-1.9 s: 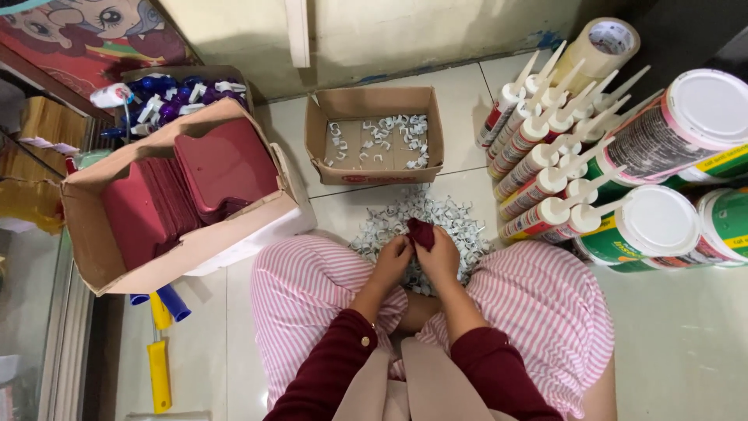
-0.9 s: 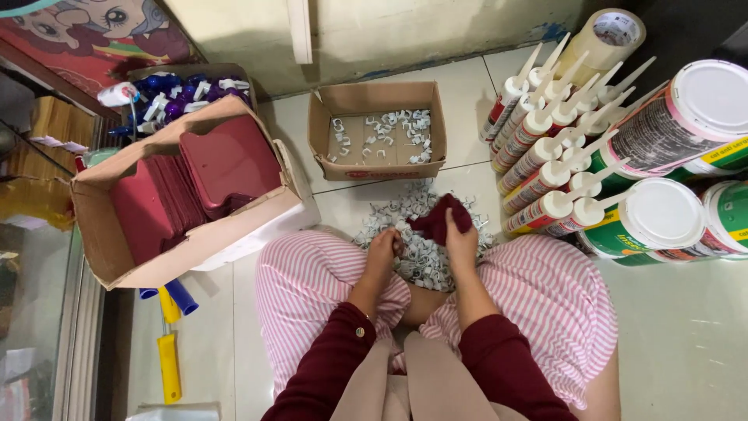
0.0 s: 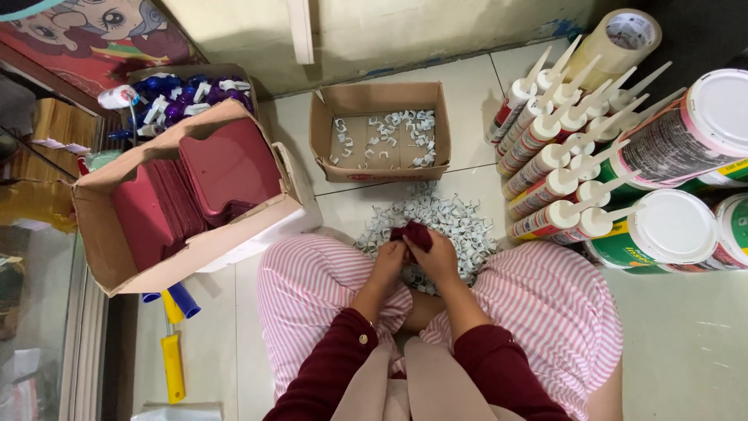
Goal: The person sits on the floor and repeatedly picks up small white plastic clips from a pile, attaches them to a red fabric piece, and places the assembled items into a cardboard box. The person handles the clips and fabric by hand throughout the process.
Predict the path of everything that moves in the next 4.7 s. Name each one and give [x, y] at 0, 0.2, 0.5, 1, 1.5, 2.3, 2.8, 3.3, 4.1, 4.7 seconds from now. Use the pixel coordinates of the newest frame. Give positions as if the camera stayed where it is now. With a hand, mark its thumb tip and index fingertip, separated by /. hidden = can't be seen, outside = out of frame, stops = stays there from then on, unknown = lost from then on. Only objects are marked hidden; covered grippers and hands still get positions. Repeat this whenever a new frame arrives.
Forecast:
dark red cloth: [414, 236] [425, 232] [441, 225] [441, 222] [438, 224] [429, 223] [436, 219] [413, 227] [430, 224] [426, 225]
small white plastic clip: [411, 243] [413, 244] [401, 183] hidden hidden hidden hidden hidden hidden hidden
left hand: [407, 244]/[410, 257] [406, 240]/[412, 254] [397, 191]/[404, 203] [407, 229]/[399, 207] [402, 230]/[407, 226] [419, 239]/[405, 242] [399, 224]/[392, 228] [415, 241]/[411, 233] [418, 234]/[417, 244] [412, 232]/[410, 243]
right hand: [406, 240]/[416, 235] [419, 228]/[428, 232] [443, 209]/[448, 222] [440, 208]/[443, 219] [436, 211]/[441, 219] [421, 222]/[432, 220] [439, 197]/[444, 217] [405, 231]/[413, 230] [429, 212]/[426, 229] [422, 220]/[432, 233]

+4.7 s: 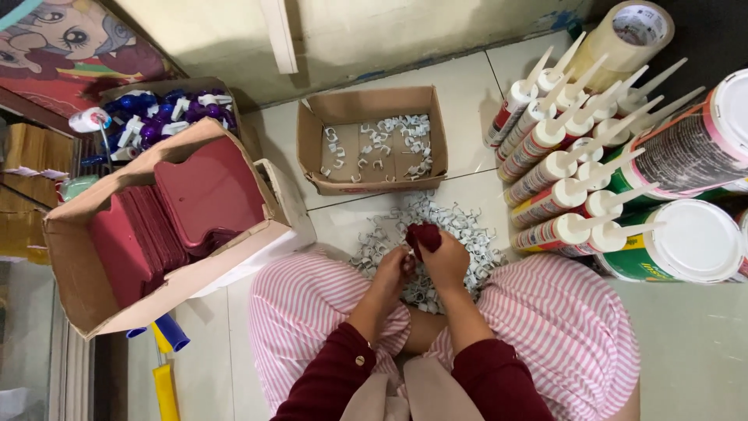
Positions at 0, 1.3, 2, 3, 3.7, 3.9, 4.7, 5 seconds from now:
dark red cloth: [423, 239] [428, 236] [415, 242] [420, 242] [420, 237] [425, 239] [448, 230] [443, 231]
left hand: [408, 246]/[406, 258] [391, 253]/[391, 251] [404, 252]/[411, 250] [405, 245]/[405, 234] [408, 245]/[406, 263] [408, 245]/[414, 262] [390, 254]/[378, 235] [396, 251]/[388, 246]
right hand: [418, 234]/[429, 247] [423, 229]/[427, 230] [405, 236]/[417, 234] [412, 241]/[414, 241] [411, 234]/[418, 233] [419, 233]/[423, 233] [451, 213]/[457, 219] [445, 215]/[452, 219]

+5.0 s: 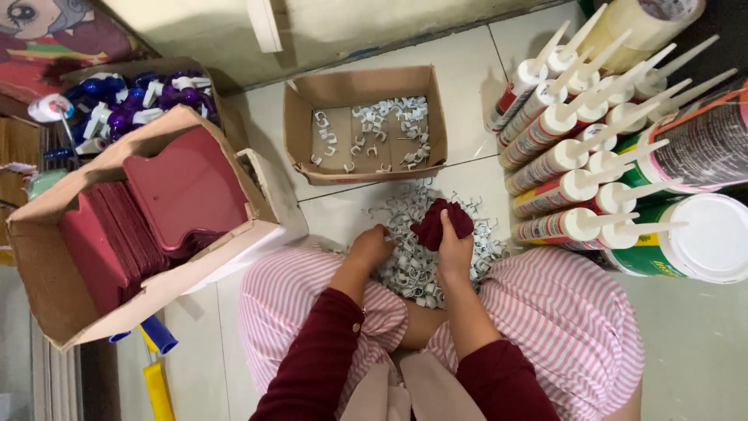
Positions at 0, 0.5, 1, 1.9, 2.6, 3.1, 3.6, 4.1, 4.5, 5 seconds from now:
dark red cloth: [441, 223] [423, 223] [414, 228] [417, 226] [415, 224] [406, 236] [423, 226] [417, 228] [427, 228] [451, 216]
small white plastic clip: [388, 237] [397, 224] [399, 232] [401, 227] [401, 216] [400, 221] [400, 227] [404, 209] [407, 196] [412, 175]
left hand: [392, 241]/[384, 235] [393, 229]/[395, 219] [402, 234]/[398, 232] [402, 232]/[403, 230] [397, 216]/[405, 222] [393, 214]/[398, 226] [394, 213]/[394, 233] [403, 223]/[414, 229] [409, 224]/[421, 237] [404, 168]/[405, 182]
right hand: [443, 207]/[451, 210] [411, 222]/[423, 221] [400, 236]/[412, 233] [403, 233]/[412, 232] [394, 230]/[409, 227] [391, 249]/[394, 246] [407, 225]/[417, 231] [409, 222]/[415, 228] [426, 214]/[425, 223] [465, 202]/[464, 207]

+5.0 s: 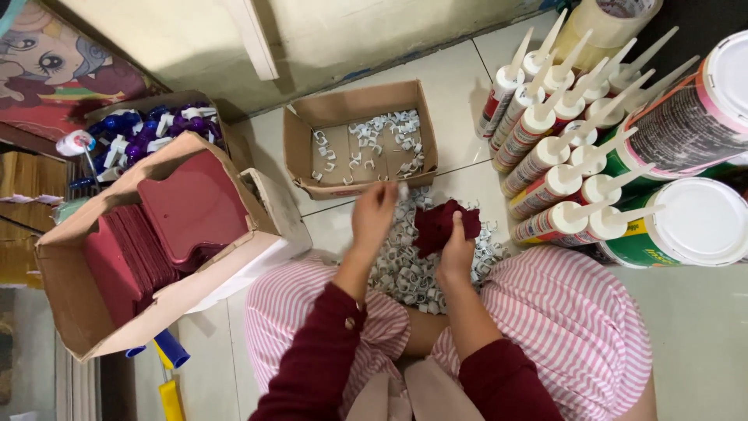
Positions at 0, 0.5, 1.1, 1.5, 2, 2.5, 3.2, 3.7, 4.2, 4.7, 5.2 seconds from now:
dark red cloth: [443, 226] [440, 230] [440, 225] [428, 224] [413, 234] [430, 229] [423, 235] [408, 235] [412, 240] [434, 227] [415, 236]
small white plastic clip: hidden hidden [399, 240] [401, 241] [406, 242] [411, 243] hidden hidden hidden [397, 234] [390, 206]
left hand: [394, 183]/[396, 196] [389, 245]/[373, 229] [401, 242]/[394, 240] [403, 247]/[407, 241] [409, 253]/[418, 255] [406, 243]/[410, 258] [405, 237]/[409, 257] [390, 227]/[399, 249] [402, 230]/[408, 247] [389, 231]/[397, 249] [395, 235]/[399, 261]
right hand: [455, 211]/[456, 217] [444, 209]/[449, 220] [437, 210]/[448, 218] [418, 222]/[432, 226] [404, 242]/[414, 236] [424, 225]/[431, 235] [416, 230]/[423, 247] [394, 246]/[404, 238] [397, 240]/[408, 242] [426, 214]/[449, 217] [406, 230]/[408, 252]

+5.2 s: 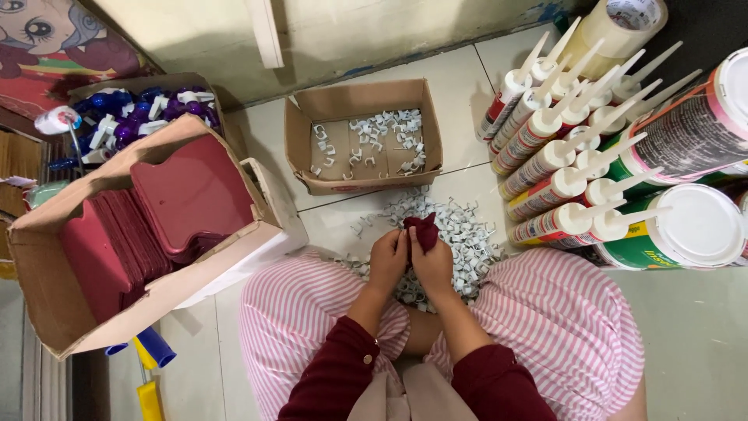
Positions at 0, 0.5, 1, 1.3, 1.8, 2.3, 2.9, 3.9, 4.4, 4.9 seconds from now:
dark red cloth: [422, 232] [455, 224] [435, 224] [434, 225] [440, 222] [422, 228] [426, 233] [424, 232] [423, 233] [412, 237]
small white plastic clip: [398, 200] [394, 166] hidden hidden hidden hidden hidden hidden hidden hidden
left hand: [403, 229]/[406, 256] [392, 172]/[404, 187] [362, 268]/[349, 234] [382, 246]/[375, 233] [409, 227]/[411, 234] [407, 231]/[418, 239] [408, 228]/[420, 234] [412, 236]/[409, 242] [409, 225]/[413, 243] [400, 215]/[410, 222]
right hand: [414, 225]/[414, 247] [462, 201]/[466, 215] [432, 212]/[438, 218] [428, 213]/[435, 217] [427, 216]/[435, 220] [412, 237]/[421, 243] [417, 232]/[423, 249] [409, 238]/[417, 231] [409, 234]/[416, 233] [411, 245]/[413, 223]

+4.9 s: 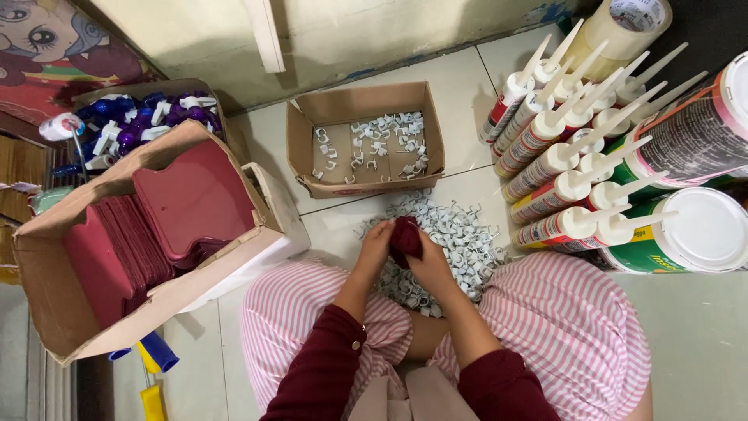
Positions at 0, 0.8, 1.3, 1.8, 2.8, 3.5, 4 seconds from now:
dark red cloth: [404, 240] [395, 235] [415, 234] [419, 230] [419, 239] [448, 227] [438, 227]
small white plastic clip: hidden hidden [402, 231] hidden hidden [391, 200] hidden
left hand: [392, 218]/[403, 225] [382, 217]/[390, 230] [394, 221]/[403, 235] [405, 234]/[414, 244] [399, 225]/[403, 250] [384, 198]/[382, 218] [358, 238]/[347, 214]
right hand: [404, 248]/[406, 226] [394, 255]/[393, 230] [401, 237]/[408, 234] [405, 230]/[412, 230] [408, 234]/[413, 242] [453, 208]/[459, 217] [439, 215]/[448, 218]

